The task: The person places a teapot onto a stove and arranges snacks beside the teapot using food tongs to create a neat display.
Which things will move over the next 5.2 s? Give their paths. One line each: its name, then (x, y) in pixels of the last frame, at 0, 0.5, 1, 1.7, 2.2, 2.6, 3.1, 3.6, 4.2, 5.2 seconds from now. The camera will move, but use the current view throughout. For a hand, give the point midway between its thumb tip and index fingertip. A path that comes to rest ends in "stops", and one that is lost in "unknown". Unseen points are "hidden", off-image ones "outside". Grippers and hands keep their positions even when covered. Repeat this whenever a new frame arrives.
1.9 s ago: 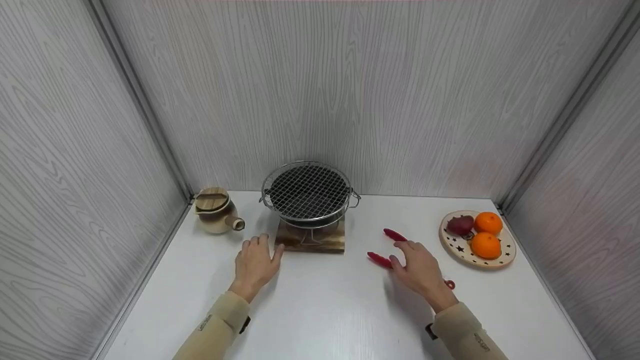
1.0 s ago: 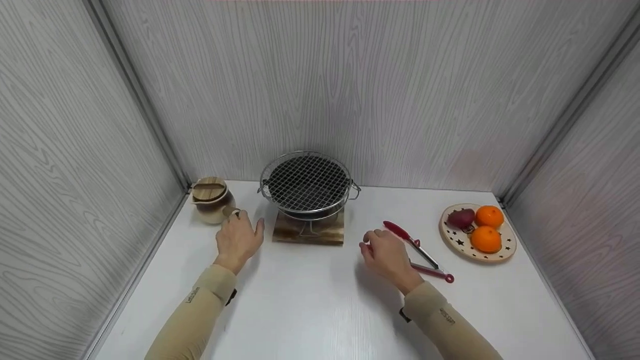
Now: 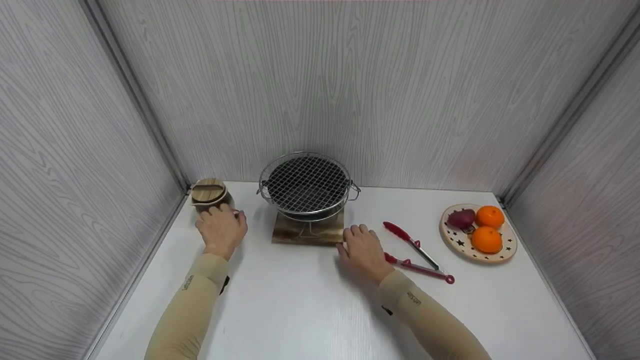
ceramic teapot with wooden lid: (211, 198) (211, 198) (212, 196) (215, 198) (216, 197) (216, 198) (216, 199) (217, 201) (221, 203) (224, 183)
left hand: (228, 209) (227, 211) (229, 212) (224, 219) (215, 218) (216, 216) (211, 220) (204, 220) (206, 221) (205, 198)
right hand: (338, 237) (333, 235) (329, 237) (329, 235) (325, 233) stops

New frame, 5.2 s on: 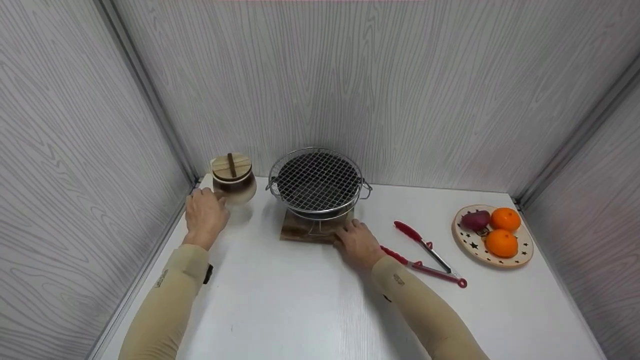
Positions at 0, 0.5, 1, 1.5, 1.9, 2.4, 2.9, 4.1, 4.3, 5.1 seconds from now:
ceramic teapot with wooden lid: (233, 179) (233, 166) (246, 156) (261, 149) (273, 148) (287, 149) (297, 152) stops
left hand: (213, 194) (213, 182) (225, 172) (239, 163) (250, 161) (266, 161) (276, 161) (278, 161) (277, 158) (270, 163)

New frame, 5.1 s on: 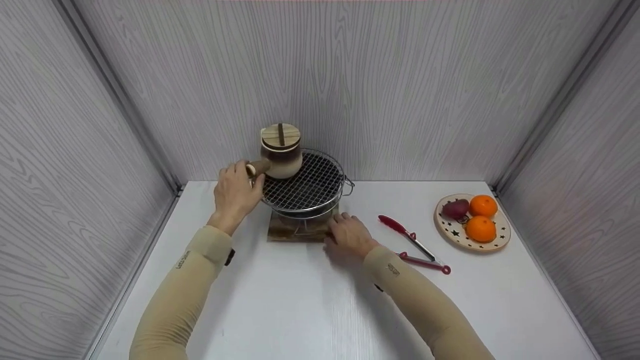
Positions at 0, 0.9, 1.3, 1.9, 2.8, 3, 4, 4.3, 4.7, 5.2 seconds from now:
left hand: (251, 165) (240, 181) (240, 189) (245, 204) (269, 220) (273, 222) (290, 230) (293, 226) stops
right hand: (325, 228) (353, 217) (366, 214) (383, 220) (395, 233) (395, 235) (401, 246) stops

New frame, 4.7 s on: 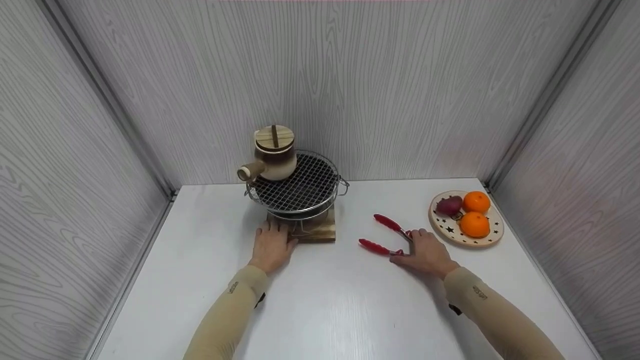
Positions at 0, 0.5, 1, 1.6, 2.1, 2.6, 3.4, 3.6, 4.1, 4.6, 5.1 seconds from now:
red-tipped food tongs: (406, 236) (407, 232) (409, 229) (419, 226) (431, 216) (446, 214) (476, 215) (481, 217) (498, 224) (504, 230) (506, 234)
right hand: (397, 243) (397, 242) (403, 240) (415, 234) (428, 229) (443, 224) (472, 226) (479, 228) (492, 231) (498, 238) (495, 244)

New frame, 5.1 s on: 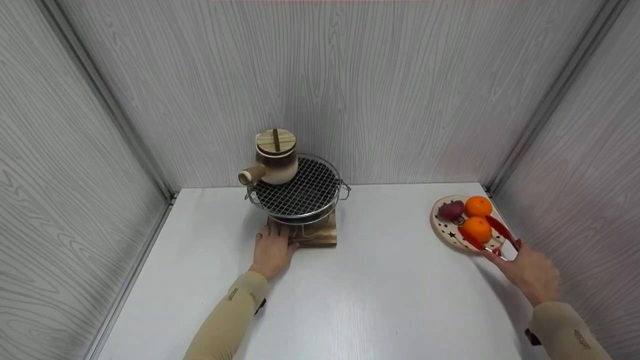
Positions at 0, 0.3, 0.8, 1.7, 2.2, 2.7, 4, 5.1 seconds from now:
red-tipped food tongs: (515, 243) (515, 244) (509, 245) (507, 246) (508, 242) (505, 238) (496, 227) (475, 208)
orange mandarin: (477, 230) (477, 230) (476, 230) (477, 229) (476, 225) (473, 221) (462, 210) (440, 193)
right hand: (498, 250) (501, 251) (493, 255) (495, 253) (496, 247) (495, 242) (485, 235) (464, 218)

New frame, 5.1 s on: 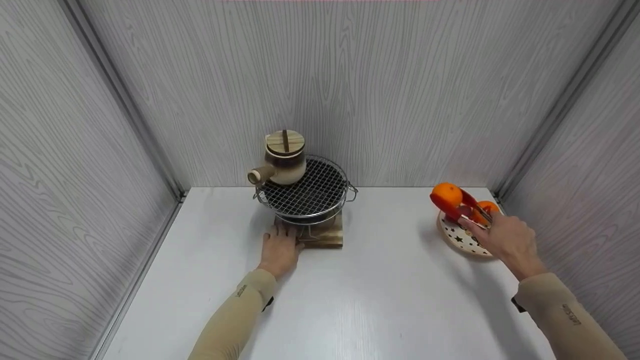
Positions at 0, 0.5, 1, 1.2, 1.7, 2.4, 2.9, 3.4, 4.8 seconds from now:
red-tipped food tongs: (483, 212) (472, 204) (460, 198) (453, 193) (442, 187) (411, 178) (395, 173) (381, 169) (360, 162)
orange mandarin: (447, 196) (435, 189) (422, 184) (415, 179) (404, 176) (374, 171) (357, 168) (346, 166) (330, 160)
right hand: (471, 222) (461, 213) (448, 207) (442, 202) (432, 196) (402, 189) (386, 184) (374, 180) (350, 174)

